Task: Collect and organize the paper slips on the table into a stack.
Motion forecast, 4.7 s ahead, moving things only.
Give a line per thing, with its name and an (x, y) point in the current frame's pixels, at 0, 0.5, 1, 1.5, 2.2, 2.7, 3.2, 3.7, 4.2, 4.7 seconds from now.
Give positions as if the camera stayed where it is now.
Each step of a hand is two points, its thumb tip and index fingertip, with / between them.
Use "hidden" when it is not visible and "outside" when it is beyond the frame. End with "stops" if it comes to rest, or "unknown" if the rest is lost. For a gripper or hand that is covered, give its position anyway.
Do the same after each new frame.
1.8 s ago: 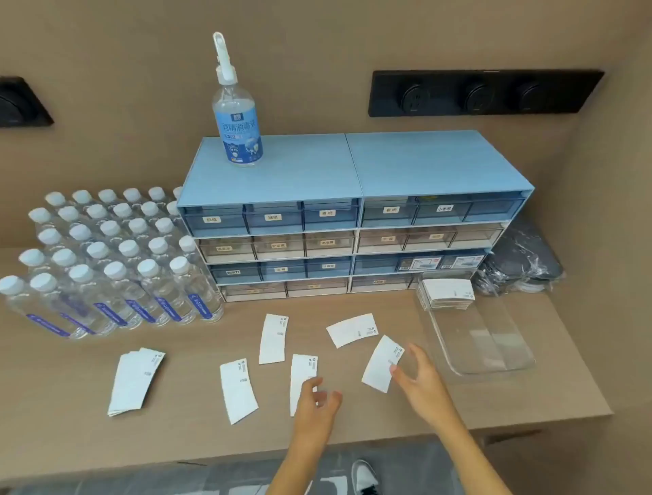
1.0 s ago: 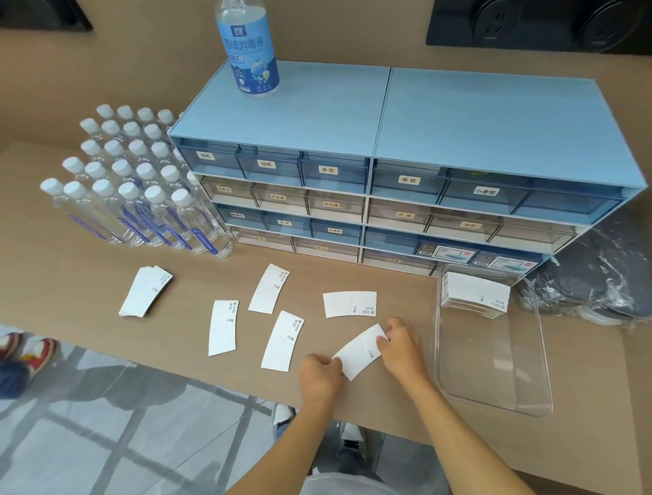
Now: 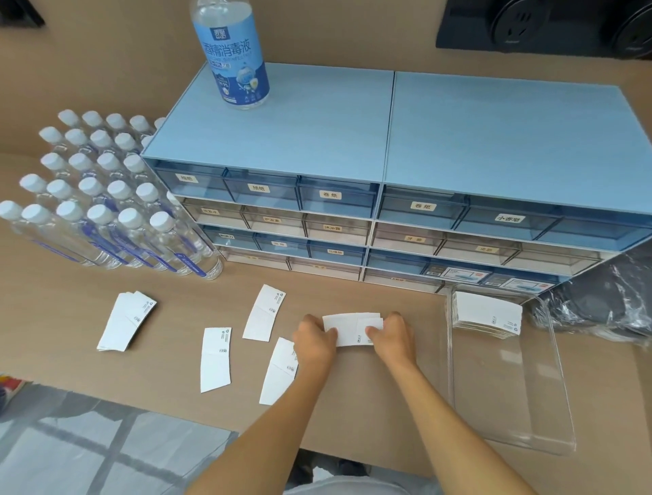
white paper slip: (352, 330) (339, 338) (267, 374) (268, 374) (256, 320) (259, 318) (233, 339) (211, 362) (231, 339) (300, 342)
white paper slip: (279, 371) (279, 371) (279, 371) (281, 391) hidden hidden hidden hidden hidden hidden
left hand: (332, 330)/(323, 327) (322, 344)/(314, 348) (257, 396)/(252, 408) (262, 397)/(260, 405) (252, 335)/(241, 342) (253, 339)/(242, 342) (226, 357)/(221, 370) (217, 381)/(209, 388) (210, 360)/(202, 369) (274, 347)/(271, 347)
right hand: (370, 328)/(382, 329) (358, 337)/(367, 333) (277, 353)/(284, 344) (283, 355)/(284, 343) (269, 299)/(275, 299) (275, 301)/(275, 291) (243, 321)/(244, 315) (216, 340)/(223, 330) (246, 330)/(249, 330) (315, 356)/(312, 350)

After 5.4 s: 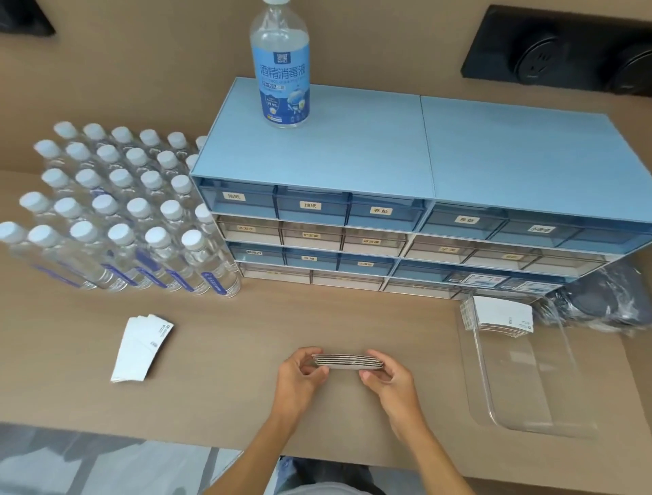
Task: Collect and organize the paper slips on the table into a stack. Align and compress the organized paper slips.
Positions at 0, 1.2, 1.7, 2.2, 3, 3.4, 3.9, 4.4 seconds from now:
white paper slip: (346, 362) (345, 358) (345, 359) (286, 344) (131, 355) (129, 349) (158, 344) (309, 349)
small pile of white paper slips: (140, 347) (140, 347) (140, 347) (140, 347) (140, 347) (160, 350) (187, 348) (314, 334)
left hand: (325, 370)/(323, 353) (318, 351)/(313, 343) (317, 352)/(335, 360) (274, 361)/(263, 342) (119, 374)/(121, 390) (117, 360)/(121, 373) (146, 355)/(153, 362) (300, 361)/(296, 348)
right hand: (361, 376)/(364, 353) (372, 350)/(364, 343) (373, 350)/(364, 345) (295, 343)/(304, 327) (134, 343)/(146, 324) (134, 340)/(145, 314) (166, 335)/(171, 331) (323, 355)/(329, 338)

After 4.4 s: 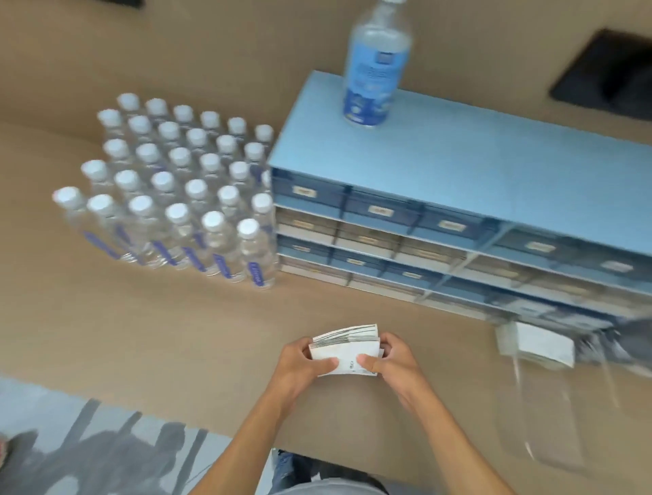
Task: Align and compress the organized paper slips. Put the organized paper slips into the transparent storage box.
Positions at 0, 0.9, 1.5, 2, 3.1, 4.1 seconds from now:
white paper slip: (345, 354) (417, 376) (416, 375) (411, 375) (408, 379) (488, 365)
left hand: (336, 365)/(332, 351) (413, 388)/(387, 346) (393, 356)/(399, 350) (389, 353)/(401, 360) (419, 388)/(404, 360) (499, 380)/(462, 353)
right hand: (359, 362)/(365, 345) (435, 366)/(437, 364) (442, 366)/(427, 364) (437, 366)/(425, 369) (437, 374)/(424, 373) (503, 370)/(493, 352)

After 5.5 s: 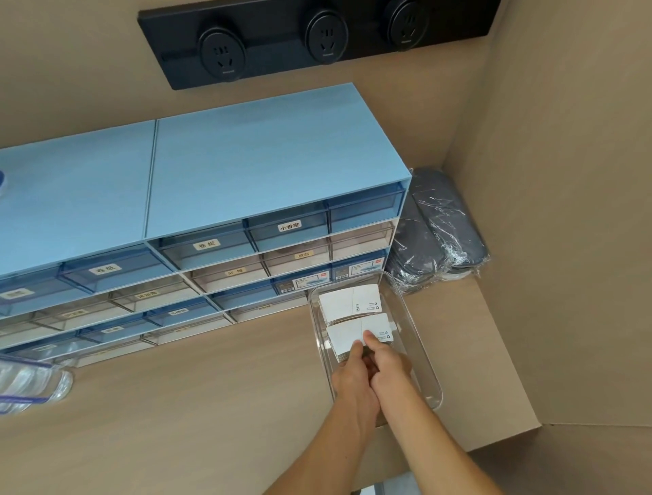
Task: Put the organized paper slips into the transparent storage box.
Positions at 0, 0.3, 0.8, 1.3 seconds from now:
left hand: (366, 341)/(374, 351) (362, 340)/(371, 352) (353, 342)/(365, 357) (362, 342)/(374, 355)
right hand: (356, 337)/(360, 348) (358, 337)/(359, 351) (360, 337)/(355, 347) (369, 332)/(362, 355)

